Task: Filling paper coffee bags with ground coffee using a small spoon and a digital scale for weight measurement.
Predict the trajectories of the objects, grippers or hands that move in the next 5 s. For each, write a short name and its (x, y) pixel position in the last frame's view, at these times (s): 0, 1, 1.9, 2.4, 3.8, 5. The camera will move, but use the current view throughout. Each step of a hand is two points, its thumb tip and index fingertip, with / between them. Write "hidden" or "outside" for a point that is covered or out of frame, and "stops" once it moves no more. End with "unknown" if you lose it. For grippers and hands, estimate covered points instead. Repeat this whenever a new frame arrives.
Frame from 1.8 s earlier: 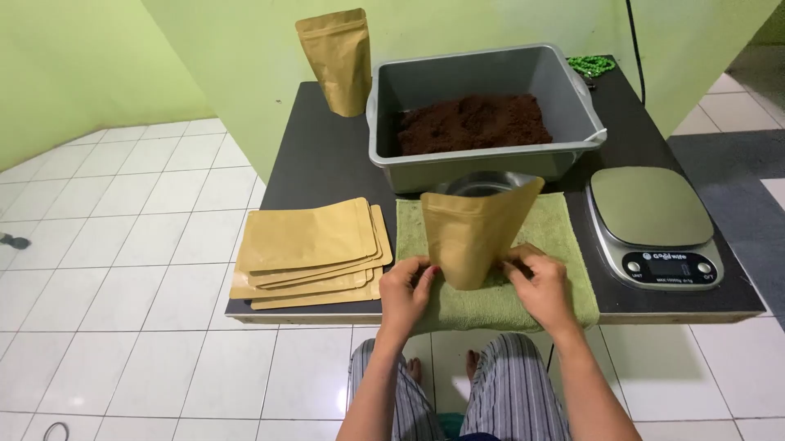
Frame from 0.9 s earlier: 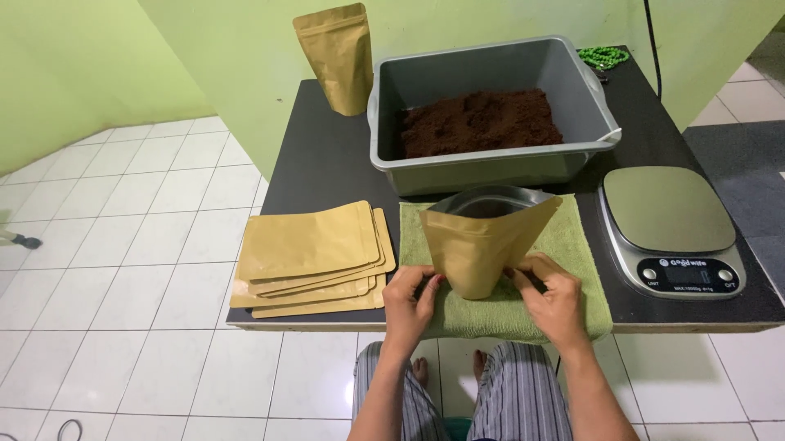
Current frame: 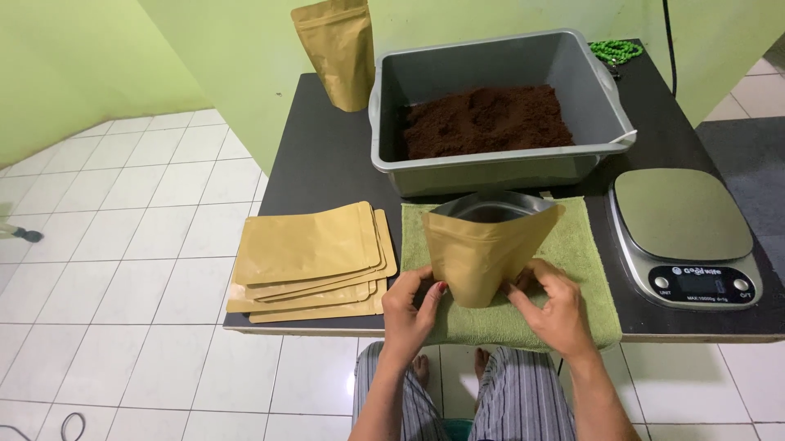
left hand: (442, 281)/(441, 277) (441, 250)/(444, 245) (439, 260)/(438, 251) (440, 273)/(440, 266) (443, 279)/(445, 274) (490, 318)/(462, 274)
right hand: (510, 288)/(513, 288) (540, 237)/(540, 247) (535, 252)/(530, 255) (527, 269)/(524, 271) (513, 276)/(512, 275) (482, 313)/(496, 278)

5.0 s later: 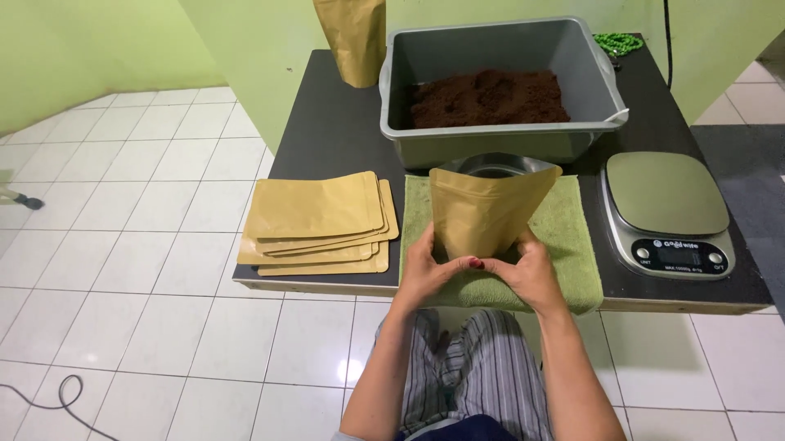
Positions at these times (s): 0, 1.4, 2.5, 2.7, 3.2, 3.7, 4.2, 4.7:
left hand: (483, 266)/(458, 227) (441, 222)/(444, 220) (439, 227)/(443, 223) (438, 234)/(441, 228) (440, 229)/(443, 229) (437, 236)/(440, 235) (441, 232)/(443, 231) (439, 229)/(442, 229)
right hand: (475, 265)/(490, 233) (515, 221)/(513, 216) (509, 228)/(506, 227) (504, 233)/(501, 231) (508, 234)/(505, 231) (506, 245)/(505, 236) (505, 241)/(505, 234) (511, 237)/(511, 232)

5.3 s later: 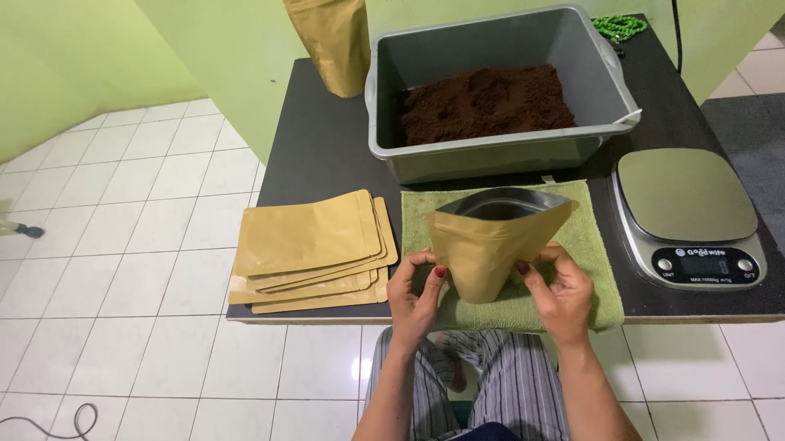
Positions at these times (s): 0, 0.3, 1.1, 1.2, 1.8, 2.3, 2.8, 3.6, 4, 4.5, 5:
left hand: (442, 265)/(442, 266) (441, 266)/(441, 268) (442, 264)/(444, 264) (441, 264)/(442, 263) (443, 267)/(443, 267) (442, 267)/(443, 266) (443, 266)/(445, 265) (440, 266)/(441, 264) (438, 264)/(438, 261) (439, 248)/(441, 249) (438, 237)/(438, 237)
right hand: (521, 265)/(522, 261) (520, 268)/(522, 269) (513, 266)/(515, 268) (519, 264)/(519, 267) (519, 271)/(522, 271) (523, 271)/(524, 272) (517, 269)/(518, 269) (522, 267)/(522, 266) (519, 261)/(518, 261) (541, 244)/(540, 248) (538, 231)/(540, 236)

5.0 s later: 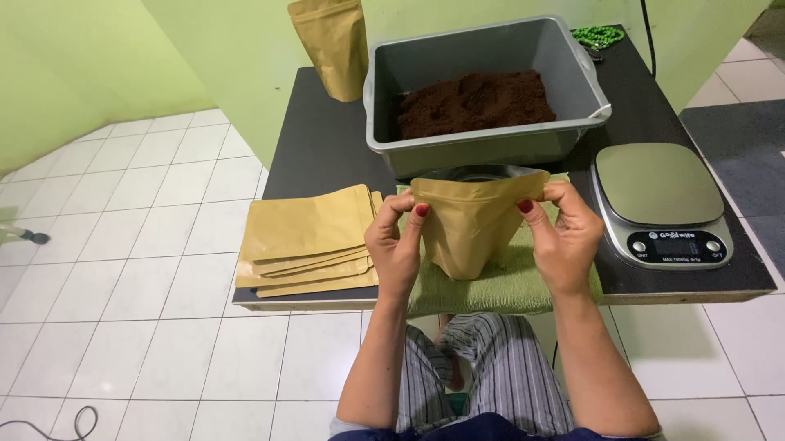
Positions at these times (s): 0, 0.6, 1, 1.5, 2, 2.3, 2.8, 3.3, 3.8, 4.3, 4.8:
left hand: (427, 204)/(428, 204) (453, 198)/(441, 196) (449, 196)/(439, 198) (469, 204)/(453, 185) (461, 189)/(455, 182) (459, 185)/(452, 184) (444, 185)/(440, 187) (425, 177)/(428, 185) (418, 189)/(426, 200) (430, 231)/(433, 235) (426, 240)/(431, 239)
right hand: (518, 197)/(520, 201) (513, 184)/(518, 185) (516, 181)/(518, 187) (479, 194)/(497, 171) (473, 182)/(479, 179) (470, 179)/(486, 177) (494, 175)/(509, 177) (514, 166)/(514, 172) (522, 182)/(525, 189) (507, 233)/(507, 239) (495, 242)/(496, 245)

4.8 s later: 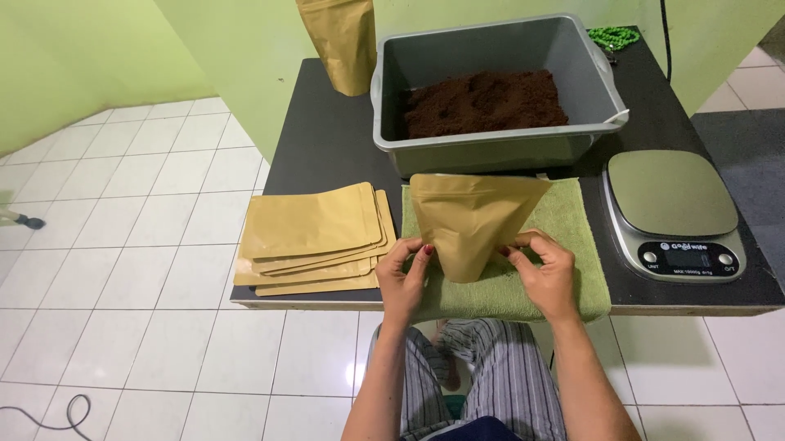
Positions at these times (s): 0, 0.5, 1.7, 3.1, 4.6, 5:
brown kraft paper coffee pouch: (471, 224) (473, 228) (463, 239) stops
left hand: (431, 245)/(436, 243) (429, 244)/(432, 245) (432, 209)/(423, 200) (428, 203)/(427, 200) (414, 231)/(415, 224) (424, 212)/(424, 203)
right hand: (501, 249)/(502, 252) (505, 250)/(505, 249) (503, 191)/(509, 175) (528, 187)/(523, 197) (521, 227)/(524, 221) (519, 207)/(520, 197)

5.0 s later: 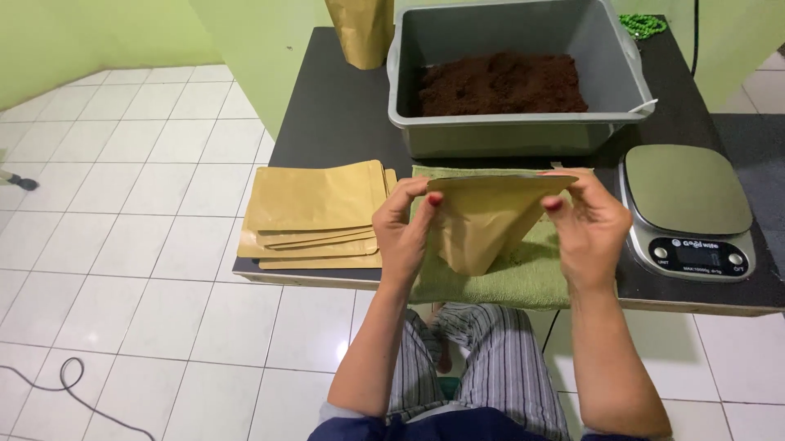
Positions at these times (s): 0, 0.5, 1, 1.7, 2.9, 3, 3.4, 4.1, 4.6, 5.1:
brown kraft paper coffee pouch: (485, 222) (483, 211) (489, 200) (485, 207) (486, 212) (486, 210) (486, 215) (486, 210) (488, 215) (487, 219)
left hand: (444, 193)/(443, 184) (436, 209)/(436, 200) (440, 224)/(441, 221) (441, 228)/(441, 225) (435, 227)/(441, 224) (436, 228)/(439, 223) (437, 227)/(441, 229) (455, 190)/(451, 184) (475, 194)/(461, 177) (481, 187)/(472, 184)
right hand: (541, 194)/(541, 185) (552, 206)/(541, 203) (529, 221)/(521, 226) (526, 227)/(523, 222) (515, 238)/(513, 229) (514, 239)/(513, 227) (514, 239)/(514, 232) (511, 243)/(511, 245) (533, 211)/(539, 187) (505, 179)/(524, 181)

